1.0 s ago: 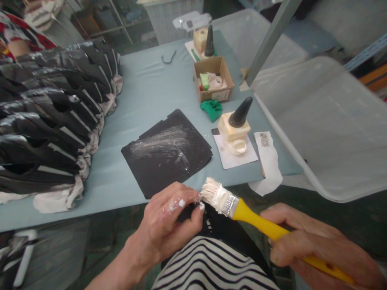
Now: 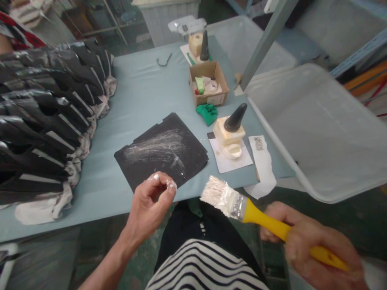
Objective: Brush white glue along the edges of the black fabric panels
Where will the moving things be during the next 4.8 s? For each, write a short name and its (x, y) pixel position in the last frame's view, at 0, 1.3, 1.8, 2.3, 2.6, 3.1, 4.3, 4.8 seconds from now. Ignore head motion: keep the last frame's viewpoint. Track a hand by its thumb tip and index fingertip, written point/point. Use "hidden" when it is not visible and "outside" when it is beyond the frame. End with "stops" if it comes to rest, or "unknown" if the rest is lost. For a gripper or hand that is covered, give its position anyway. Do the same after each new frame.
yellow-handled glue brush: (263, 219) (250, 208) (247, 215) (254, 216) (257, 216) (254, 218) (264, 216) (256, 217)
left hand: (173, 185)/(170, 194) (196, 195)/(202, 197) (198, 196)/(204, 200) (158, 174)/(158, 182) (188, 198)/(191, 209) (194, 202)/(199, 206) (168, 180)/(169, 186) (196, 204)/(202, 210)
right hand: (283, 240)/(290, 255) (267, 216)/(255, 211) (260, 222)/(251, 223) unknown

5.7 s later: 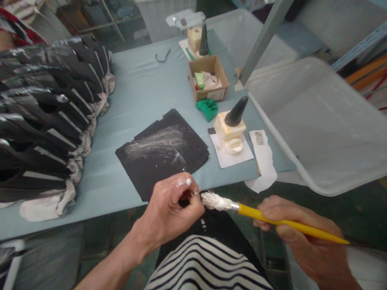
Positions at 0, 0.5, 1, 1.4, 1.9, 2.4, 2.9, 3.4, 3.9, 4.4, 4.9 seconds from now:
yellow-handled glue brush: (253, 213) (278, 198) (269, 198) (267, 198) (263, 203) (270, 204) (266, 205) (249, 201) (279, 202) (267, 202) (263, 204)
left hand: (185, 188)/(188, 196) (192, 181)/(192, 190) (225, 189)/(231, 199) (226, 194)/(232, 198) (210, 186)/(216, 199) (216, 201)/(225, 206) (217, 201)/(226, 205) (208, 191)/(211, 200) (171, 173)/(171, 178) (234, 204)/(225, 211) (240, 206)/(235, 215)
right hand: (289, 222)/(276, 218) (295, 193)/(277, 192) (279, 187)/(265, 194) (283, 188)/(268, 193) (283, 191)/(272, 196) (282, 188)/(273, 199) (277, 189)/(270, 197) (259, 189)/(251, 197) (292, 191)/(284, 196) (266, 190)/(261, 198) (270, 189)/(265, 199)

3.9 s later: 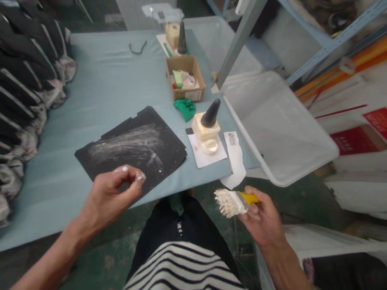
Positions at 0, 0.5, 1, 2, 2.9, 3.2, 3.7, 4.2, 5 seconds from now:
yellow-handled glue brush: (244, 199) (234, 200) (231, 203) (267, 186) (236, 192) (235, 193) (243, 192) (251, 184) (250, 200)
left hand: (139, 178)/(138, 184) (202, 207)/(194, 215) (209, 208)/(204, 217) (133, 203)/(123, 220) (219, 214)/(212, 222) (221, 211)/(215, 225) (207, 219)/(203, 226) (213, 219)/(214, 216) (205, 225)/(206, 237)
right hand: (254, 188)/(249, 193) (234, 189)/(230, 196) (237, 188)/(233, 197) (265, 179)/(264, 183) (239, 179)/(237, 188) (239, 179)/(237, 189) (249, 176)/(250, 186) (262, 180)/(256, 183) (262, 195)/(253, 195)

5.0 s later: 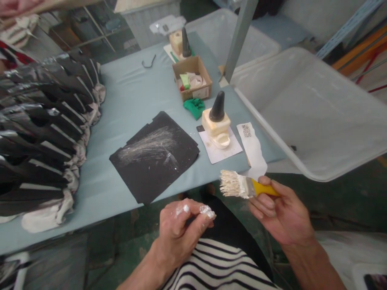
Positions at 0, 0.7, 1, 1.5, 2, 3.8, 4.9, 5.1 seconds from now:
yellow-handled glue brush: (257, 188) (250, 175) (250, 170) (250, 155) (248, 159) (197, 184) (233, 162) (204, 183)
left hand: (208, 209)/(208, 220) (224, 204)/(217, 205) (208, 182)/(214, 210) (232, 191)/(233, 177) (209, 176)/(231, 182) (224, 204)/(219, 213) (243, 212)/(252, 216) unknown
right hand: (269, 181)/(261, 183) (270, 173)/(255, 177) (268, 167)/(255, 172) (254, 165)/(242, 167) (246, 171)/(241, 168) (207, 208)/(190, 200) (231, 179)/(225, 173) (205, 213)/(202, 190)

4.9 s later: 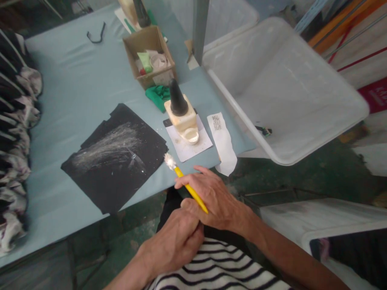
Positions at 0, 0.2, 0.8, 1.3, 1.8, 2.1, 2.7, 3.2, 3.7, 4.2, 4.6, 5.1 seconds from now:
yellow-handled glue brush: (182, 177) (144, 211) (176, 183) (159, 198) (120, 245) (82, 278) outside outside outside outside outside outside
right hand: (176, 201)/(173, 191) (136, 256)/(138, 223) (175, 210)/(170, 196) (137, 246)/(144, 219) outside/(119, 247) outside/(92, 266) outside outside outside outside outside outside

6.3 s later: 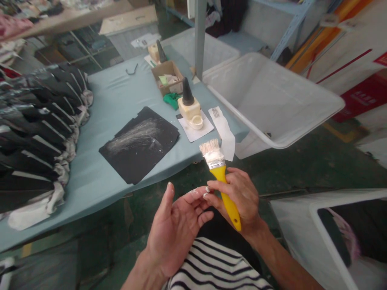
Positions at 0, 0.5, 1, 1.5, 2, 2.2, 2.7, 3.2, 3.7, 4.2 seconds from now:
yellow-handled glue brush: (221, 182) (215, 183) (231, 178) (227, 175) (214, 177) (211, 179) (211, 177) (202, 184) (199, 186) (214, 185)
left hand: (175, 181)/(208, 190) (175, 186)/(212, 191) (215, 207)/(222, 193) (218, 193)/(232, 186) (215, 201)/(236, 210) (217, 198)/(229, 218) (211, 199)/(227, 202) (209, 209)/(226, 214) (210, 211)/(215, 220) (218, 210)/(233, 212)
right hand: (207, 190)/(208, 185) (208, 189)/(206, 192) (230, 180)/(230, 186) (219, 183)/(218, 185) (211, 195)/(210, 189) (201, 199)/(208, 192) (207, 198)/(206, 186) (198, 201)/(198, 194) (194, 205)/(195, 195) (213, 197)/(211, 191)

